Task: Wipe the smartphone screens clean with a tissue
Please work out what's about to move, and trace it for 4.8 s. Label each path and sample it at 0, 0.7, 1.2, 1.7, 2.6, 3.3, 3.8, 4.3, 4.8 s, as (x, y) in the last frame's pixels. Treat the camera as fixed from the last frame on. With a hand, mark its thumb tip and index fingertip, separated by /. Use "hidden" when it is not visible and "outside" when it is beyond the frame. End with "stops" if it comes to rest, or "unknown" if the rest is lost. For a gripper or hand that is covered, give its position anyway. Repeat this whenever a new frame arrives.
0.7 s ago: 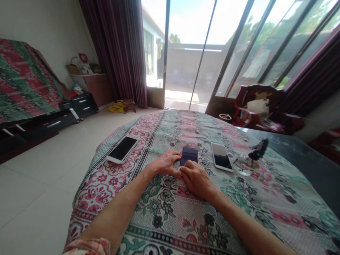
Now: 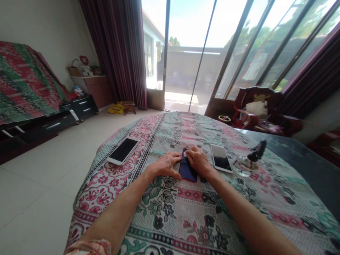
small white folded tissue: (185, 154) (190, 148) (191, 172) (194, 150) (195, 150) (194, 169) (193, 168) (192, 162) (194, 162)
right hand: (187, 153)/(186, 156) (191, 147)/(191, 151) (193, 171)/(192, 175) (195, 150)/(195, 154) (196, 150)/(196, 154) (196, 171)/(194, 173) (196, 170)/(193, 173) (195, 162)/(195, 167) (194, 164)/(193, 168)

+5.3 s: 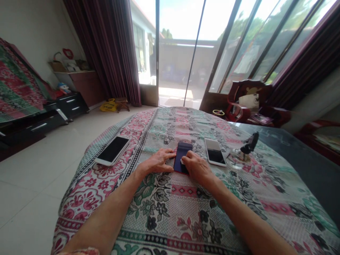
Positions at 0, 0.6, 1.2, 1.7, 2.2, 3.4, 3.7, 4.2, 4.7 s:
small white folded tissue: (182, 161) (181, 162) (188, 170) (188, 171) (188, 171) (186, 166) (190, 151) (188, 144) (180, 163)
right hand: (183, 162)/(183, 165) (183, 162)/(183, 166) (188, 168)/(192, 175) (189, 169)/(192, 176) (189, 168)/(192, 175) (190, 165)/(190, 170) (191, 150)/(190, 155) (188, 143)/(189, 147) (183, 164)/(182, 165)

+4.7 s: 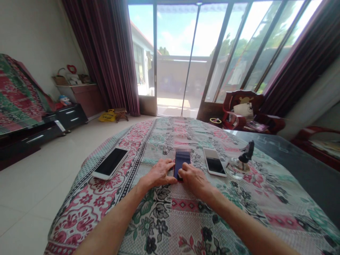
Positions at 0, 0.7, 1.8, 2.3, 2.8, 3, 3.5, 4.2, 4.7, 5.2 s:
small white folded tissue: (180, 174) (179, 152) (177, 154) (176, 171) (178, 148) (178, 148) (179, 161) (180, 164) (181, 150) (183, 148)
left hand: (176, 182)/(177, 167) (177, 180)/(177, 166) (176, 179)/(176, 167) (176, 179)/(176, 169) (177, 177)/(177, 166) stops
right hand: (183, 175)/(181, 177) (181, 153)/(180, 155) (178, 153)/(177, 154) (179, 170)/(178, 171) (179, 147)/(178, 150) (179, 148)/(179, 151) (182, 161)/(179, 163) (183, 164)/(181, 167) (182, 149)/(183, 153) (184, 147)/(183, 149)

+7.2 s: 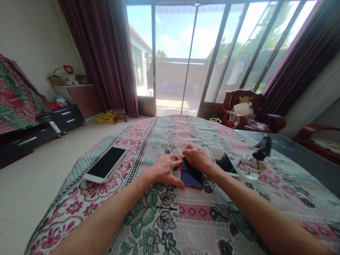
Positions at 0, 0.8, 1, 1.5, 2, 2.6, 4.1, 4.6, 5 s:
small white folded tissue: (183, 156) (185, 170) (185, 169) (185, 151) (185, 167) (185, 154) (191, 151) (186, 151) (194, 150)
right hand: (184, 153)/(185, 158) (187, 170)/(187, 176) (187, 172)/(187, 178) (185, 149)/(187, 155) (187, 168)/(187, 173) (186, 153)/(186, 158) (194, 149)/(192, 152) (187, 150)/(187, 155) (195, 148)/(195, 154)

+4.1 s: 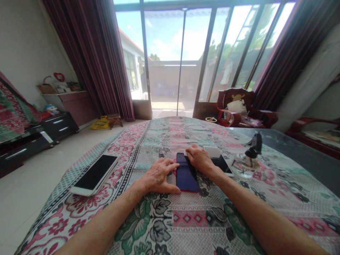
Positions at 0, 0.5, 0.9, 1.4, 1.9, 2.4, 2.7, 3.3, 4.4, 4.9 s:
small white folded tissue: (185, 153) (180, 154) (189, 152) (190, 162) (189, 165) (183, 154) (183, 154) (188, 175) hidden hidden
right hand: (187, 151)/(186, 154) (181, 153)/(181, 158) (189, 150)/(190, 156) (191, 161)/(192, 167) (190, 165)/(191, 171) (183, 152)/(185, 157) (184, 153)/(185, 158) (190, 176)/(190, 182) (178, 154)/(179, 159) (179, 162)/(179, 166)

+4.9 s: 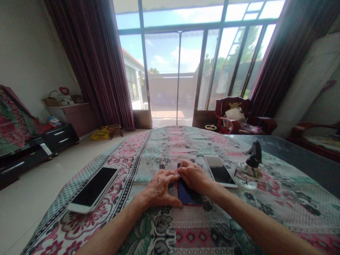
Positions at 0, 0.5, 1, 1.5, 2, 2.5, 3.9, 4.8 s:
small white folded tissue: hidden hidden hidden (182, 187) (187, 180) (185, 188) (185, 173) (187, 178)
right hand: (180, 173)/(180, 178) (179, 174)/(180, 179) (183, 179)/(183, 185) (184, 187)/(184, 193) (189, 179)/(188, 183) (188, 189)/(184, 194) (189, 175)/(186, 178) (193, 179)/(187, 182)

